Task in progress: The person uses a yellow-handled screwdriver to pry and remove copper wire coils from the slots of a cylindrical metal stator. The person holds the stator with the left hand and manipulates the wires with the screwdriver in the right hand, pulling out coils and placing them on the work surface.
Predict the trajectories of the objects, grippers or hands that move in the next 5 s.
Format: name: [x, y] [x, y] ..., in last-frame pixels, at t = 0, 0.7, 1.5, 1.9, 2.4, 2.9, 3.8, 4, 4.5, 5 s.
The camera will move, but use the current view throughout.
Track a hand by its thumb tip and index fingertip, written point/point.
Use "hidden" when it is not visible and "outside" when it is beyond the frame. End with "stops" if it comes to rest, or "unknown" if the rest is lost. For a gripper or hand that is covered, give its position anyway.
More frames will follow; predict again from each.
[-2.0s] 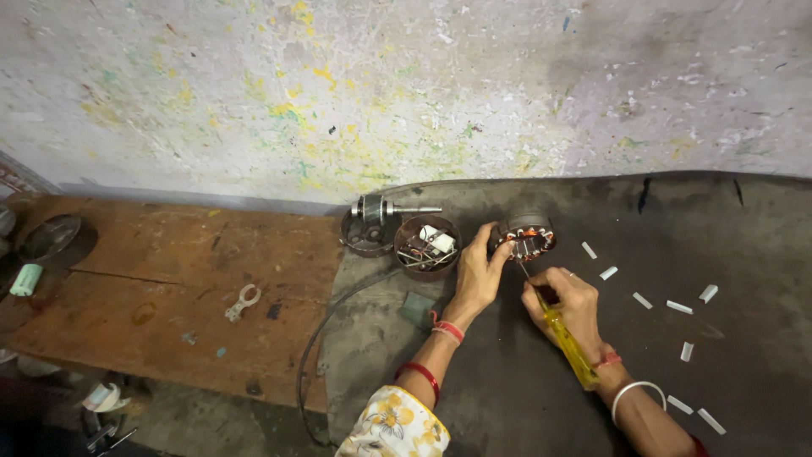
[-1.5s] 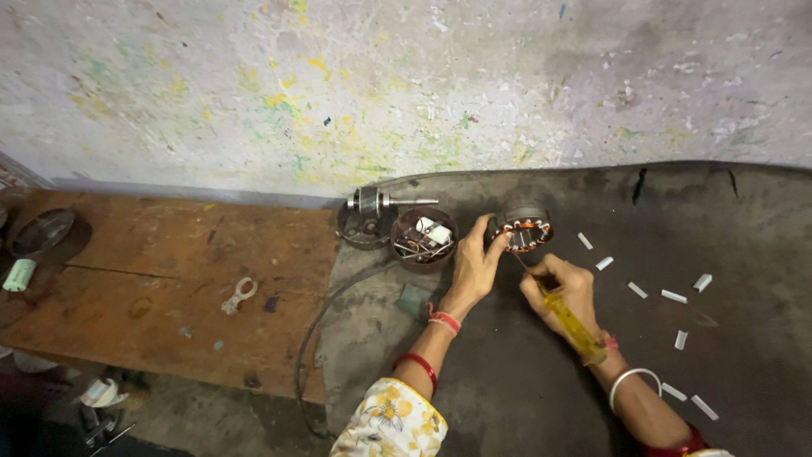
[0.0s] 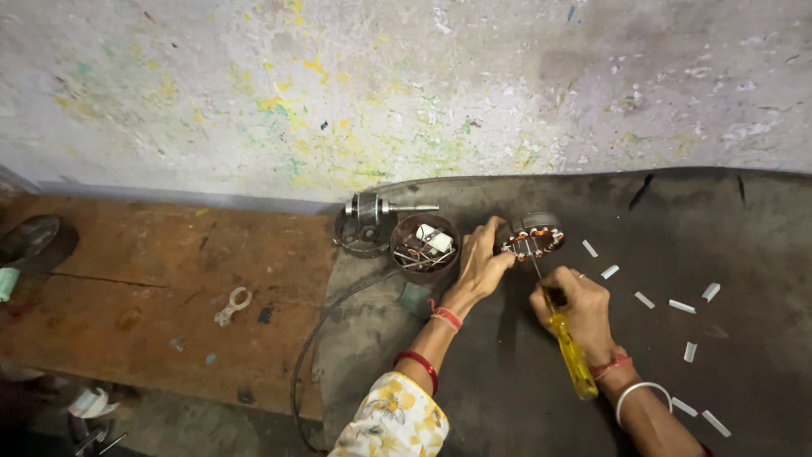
cylindrical metal stator with copper coils: [533, 237] [528, 238] [529, 238] [529, 239] [529, 237] [527, 254] [530, 241] stops
yellow-handled screwdriver: [561, 330] [566, 314] [573, 314] [573, 315] [568, 315] [573, 329] [568, 325] [565, 313] [563, 310] [617, 323]
right hand: [536, 289]/[547, 285] [538, 280]/[551, 282] [545, 276]/[555, 285] [546, 276]/[554, 283] [539, 276]/[552, 285] [543, 274]/[555, 283] [538, 278]/[546, 285] [539, 277]/[550, 282] [540, 272]/[552, 279] [585, 286]/[582, 291]

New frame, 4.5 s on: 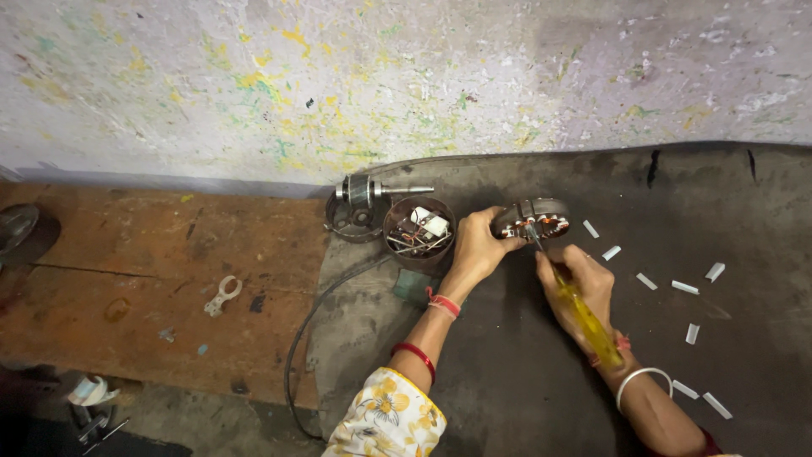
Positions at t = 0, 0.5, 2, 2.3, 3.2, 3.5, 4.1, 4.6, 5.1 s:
yellow-handled screwdriver: [574, 302] [635, 317] [645, 232] [645, 232] [645, 232] [645, 232] [626, 241] [670, 208] [599, 314]
small white insulation strip: hidden hidden hidden hidden [555, 237] [566, 239] [589, 242] stops
left hand: [524, 242]/[511, 214] [522, 242]/[509, 210] [518, 230]/[509, 203] [515, 228]/[509, 200] [514, 206]/[514, 215] [511, 207]/[510, 209] [507, 207]/[500, 208] [505, 206]/[503, 210] [493, 203]/[493, 214]
right hand: [541, 255]/[554, 262] [589, 269]/[586, 275] [626, 233]/[634, 227] [544, 247]/[538, 225] [565, 241]/[567, 235] [609, 221]/[614, 214] [592, 249]/[629, 251] [635, 201]/[636, 219] [551, 253]/[565, 264]

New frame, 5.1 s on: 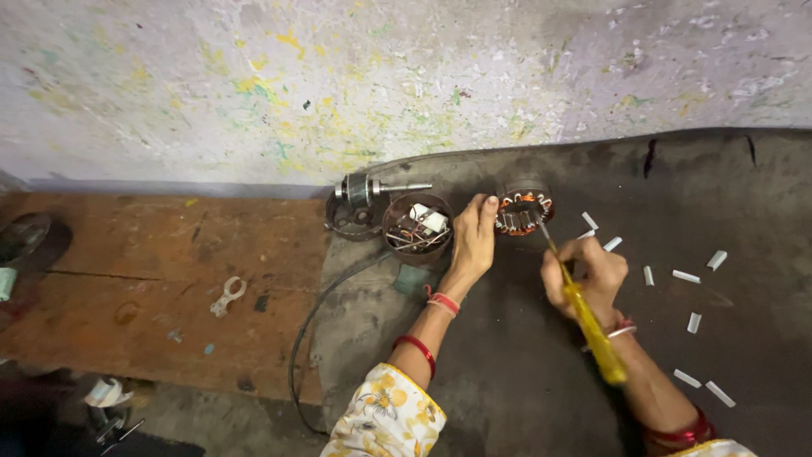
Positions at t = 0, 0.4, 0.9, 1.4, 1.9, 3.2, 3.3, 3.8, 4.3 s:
yellow-handled screwdriver: [579, 303] [551, 297] [538, 308] [527, 306] [544, 298] stops
left hand: [490, 198]/[491, 209] [492, 196]/[495, 206] [495, 196]/[493, 210] [497, 195]/[497, 213] [513, 220]/[501, 200] [505, 216]/[499, 201] stops
right hand: [549, 246]/[564, 257] [526, 261]/[538, 257] [518, 272]/[531, 274] [512, 276]/[522, 276] [517, 254]/[527, 251] [518, 258]/[520, 242] stops

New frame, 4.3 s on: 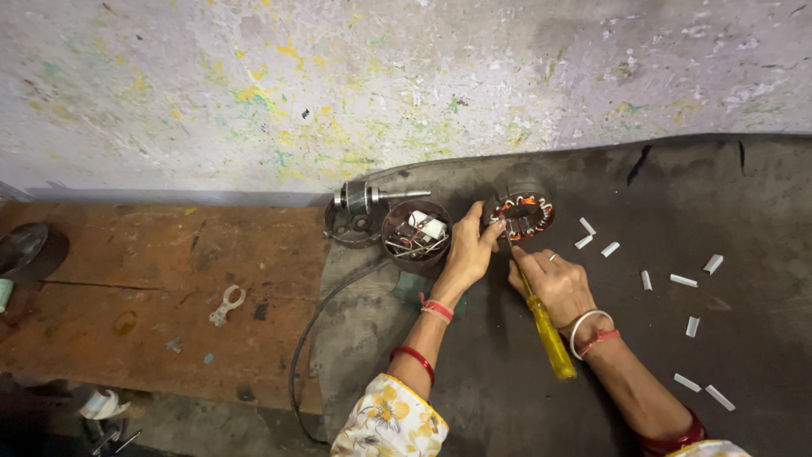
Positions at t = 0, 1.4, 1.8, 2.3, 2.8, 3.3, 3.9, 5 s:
cylindrical metal stator with copper coils: [521, 213] [522, 215] [521, 217] [524, 219] [540, 211] [539, 219] stops
yellow-handled screwdriver: [538, 308] [551, 306] [543, 306] [573, 304] [600, 285] [607, 269] [654, 278] [589, 316]
left hand: [502, 223]/[496, 212] [503, 223]/[498, 212] [502, 226]/[498, 208] [501, 225]/[500, 209] [533, 231]/[514, 216] [510, 227]/[506, 203] [524, 224]/[509, 200] [526, 244]/[512, 194]
right hand: [512, 266]/[517, 250] [517, 264]/[520, 255] [515, 262]/[518, 258] [540, 250]/[546, 248] [561, 228]/[561, 220] [564, 227]/[572, 210] [651, 221]/[634, 216] [553, 277]/[557, 265]

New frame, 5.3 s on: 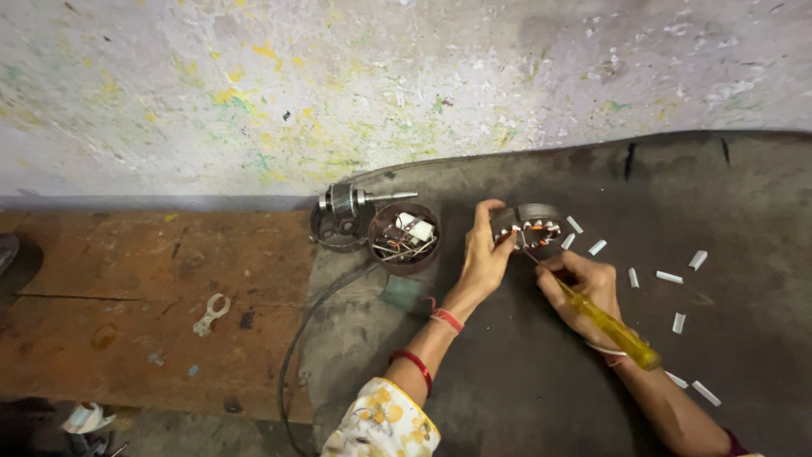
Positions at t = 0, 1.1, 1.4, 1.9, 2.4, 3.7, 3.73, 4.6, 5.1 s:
yellow-handled screwdriver: [584, 306] [571, 327] [564, 327] [565, 326] [557, 324] stops
left hand: [514, 234]/[502, 205] [522, 248]/[503, 209] stops
right hand: [543, 272]/[544, 267] [541, 288]/[548, 280] [538, 292]/[545, 284] [539, 284]/[550, 286] [537, 283]/[541, 279] stops

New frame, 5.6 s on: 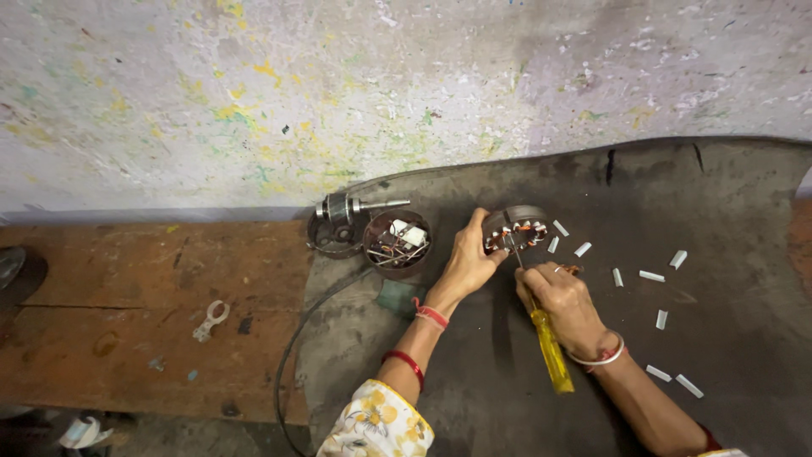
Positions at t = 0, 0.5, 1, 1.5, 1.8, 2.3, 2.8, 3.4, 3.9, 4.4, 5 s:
cylindrical metal stator with copper coils: [514, 230] [514, 230] [514, 230] [515, 231] [517, 230] [518, 235] [522, 230] [509, 242] [497, 244] [526, 247] [515, 234]
yellow-handled screwdriver: [539, 320] [547, 321] [543, 324] [543, 323] [541, 323] [589, 333] [632, 326] [593, 304] [571, 279] [572, 273] [590, 288]
left hand: [507, 251]/[494, 220] [505, 249]/[492, 219] [508, 252]/[492, 221] [509, 253]/[492, 220] [509, 254]/[491, 218] [510, 253]/[497, 222] [507, 241]/[492, 207] [490, 232]/[497, 206] [488, 227]/[494, 210] [496, 220]/[509, 215] [501, 246]/[494, 225]
right hand: [519, 284]/[525, 280] [524, 285]/[527, 278] [521, 288]/[528, 284] [522, 285]/[529, 286] [521, 283]/[527, 283] [546, 269]/[552, 279] [595, 265]/[593, 271] [551, 252]/[553, 245] [535, 243]/[550, 218] [543, 243]/[546, 220] [565, 249]/[570, 214]

